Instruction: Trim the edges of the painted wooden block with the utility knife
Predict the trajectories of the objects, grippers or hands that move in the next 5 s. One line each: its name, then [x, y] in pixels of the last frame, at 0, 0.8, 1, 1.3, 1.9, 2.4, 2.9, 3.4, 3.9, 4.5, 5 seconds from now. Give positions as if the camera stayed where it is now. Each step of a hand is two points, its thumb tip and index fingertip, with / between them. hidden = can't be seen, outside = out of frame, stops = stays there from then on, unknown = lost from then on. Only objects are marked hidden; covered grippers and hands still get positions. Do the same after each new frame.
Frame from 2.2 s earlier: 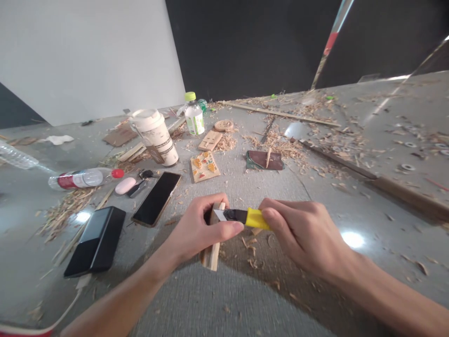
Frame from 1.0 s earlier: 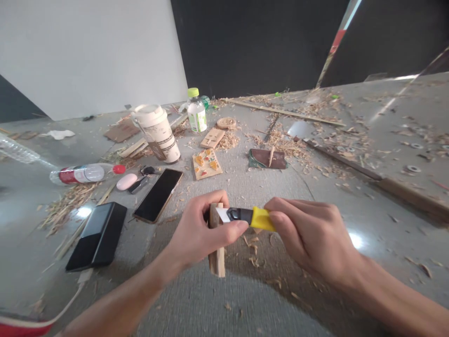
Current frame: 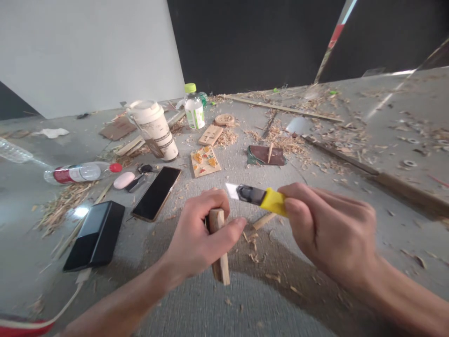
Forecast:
painted wooden block: [219, 247] [225, 245] [225, 243] [224, 242] [219, 238] [215, 228] [214, 231] [216, 232] [215, 229] [211, 211] [213, 205]
yellow utility knife: [272, 201] [262, 220] [260, 218] [259, 218] [269, 207] [269, 208] [268, 204] [264, 204] [263, 209] [262, 206] [260, 205]
left hand: [241, 220]/[222, 229] [259, 226]/[223, 228] [256, 222]/[222, 229] [254, 220]/[221, 230] [241, 221]/[219, 225] [238, 212]/[228, 213] [232, 210]/[220, 216] [240, 215]/[221, 217] [246, 227]/[225, 213] [227, 218]/[229, 203] [222, 214]/[235, 196]
right hand: [286, 199]/[283, 210] [271, 215]/[275, 224] [270, 215]/[273, 224] [268, 218]/[269, 222] [280, 200]/[277, 214] [279, 202]/[276, 216] [265, 213]/[268, 211] [264, 216]/[263, 212] [265, 217]/[259, 216] [260, 216]/[259, 210] [260, 216]/[259, 212]

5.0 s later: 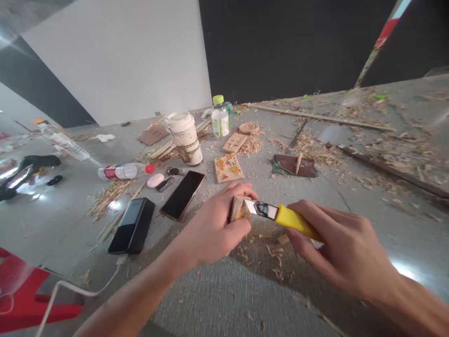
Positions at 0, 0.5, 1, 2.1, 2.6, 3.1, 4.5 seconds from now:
painted wooden block: [239, 212] [241, 211] [243, 213] [249, 229] [248, 227] [249, 220] [236, 221]
yellow utility knife: [288, 218] [284, 225] [282, 225] [296, 232] [293, 223] [310, 208] [309, 191]
left hand: [248, 222]/[262, 205] [270, 235]/[260, 209] [277, 238]/[267, 209] [295, 247]/[264, 219] [291, 227]/[257, 216] [291, 233]/[252, 214] [232, 191]/[238, 203]
right hand: [288, 229]/[287, 225] [285, 235]/[286, 230] [284, 236]/[287, 230] [307, 231]/[309, 235] [301, 223]/[301, 225] [318, 211]/[318, 219] [309, 199]/[316, 203]

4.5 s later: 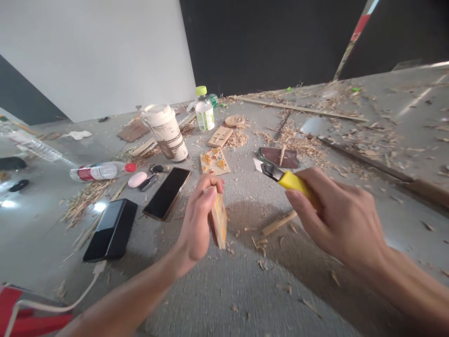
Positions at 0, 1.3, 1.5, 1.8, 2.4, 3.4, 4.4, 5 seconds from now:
painted wooden block: [218, 217] [227, 221] [224, 218] [226, 212] [230, 208] [221, 194] stops
yellow utility knife: [290, 182] [271, 219] [286, 200] [289, 194] [286, 187] [257, 199] [253, 200] [254, 200]
left hand: [213, 186]/[220, 198] [259, 216]/[233, 210] [253, 213]/[229, 211] [253, 214]/[229, 204] [247, 216]/[240, 192] [229, 186]/[218, 165] [229, 185]/[221, 170] [229, 186]/[222, 170]
right hand: [289, 190]/[296, 193] [264, 227]/[280, 220] [275, 210]/[292, 209] [280, 204]/[292, 200] [276, 196]/[283, 183] [254, 187]/[265, 199] [248, 198]/[260, 199] [247, 201]/[259, 199]

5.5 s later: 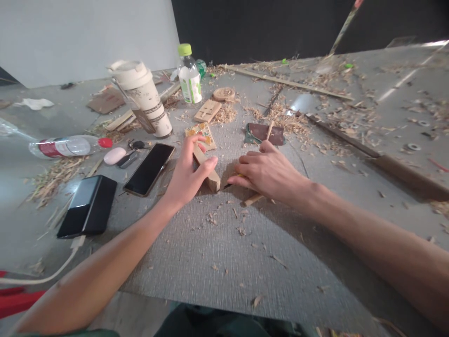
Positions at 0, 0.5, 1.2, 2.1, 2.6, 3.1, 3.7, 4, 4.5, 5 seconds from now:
painted wooden block: [207, 169] [207, 169] hidden [190, 166] [188, 168] [194, 174] [194, 171] [191, 162] [190, 150] [180, 142]
yellow utility knife: [234, 180] [234, 180] [231, 182] [240, 175] [237, 179] [238, 182] [238, 181] [241, 173] [247, 163] [256, 153]
right hand: [226, 181]/[242, 180] [224, 179]/[240, 178] [223, 183]/[242, 182] [230, 185]/[242, 178] [229, 191]/[235, 180] [229, 198]/[237, 183] [228, 197]/[237, 179] [229, 186]/[242, 173] [234, 171]/[248, 163] [253, 158]/[252, 160]

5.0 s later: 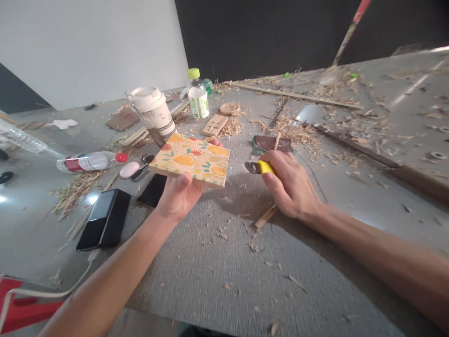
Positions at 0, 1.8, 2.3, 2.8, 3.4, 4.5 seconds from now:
painted wooden block: [192, 160] hidden [198, 171] [199, 168] [200, 165] [202, 168]
yellow utility knife: [265, 168] [274, 151] [262, 188] [281, 152] [264, 181] [267, 182]
right hand: [262, 173]/[261, 174] [276, 151]/[274, 164] [275, 193]/[266, 195] [287, 149]/[283, 165] [262, 188]/[267, 189] [264, 190]/[272, 191]

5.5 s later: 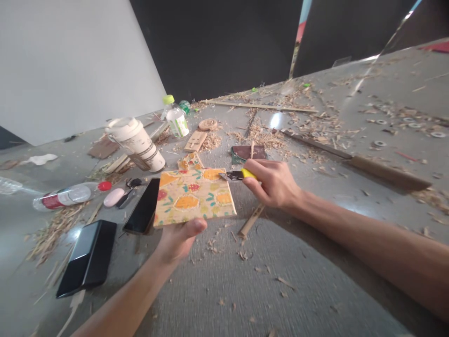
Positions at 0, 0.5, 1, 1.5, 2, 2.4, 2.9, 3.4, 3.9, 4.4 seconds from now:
painted wooden block: [194, 196] [191, 194] [186, 189] [182, 184] [187, 184] [188, 185] [189, 186] [182, 188] [193, 195] [194, 204]
yellow utility knife: [246, 173] [244, 173] [258, 147] [241, 187] [241, 183] [239, 186] [237, 187] [240, 189] [238, 188] [234, 192]
right hand: [241, 179]/[254, 183] [238, 179]/[249, 180] [256, 148]/[264, 161] [237, 192]/[247, 193] [235, 189]/[247, 190] [235, 193]/[244, 193] [233, 194]/[240, 192] [236, 198]/[237, 192] [240, 190]/[239, 193] [236, 199]/[233, 196]

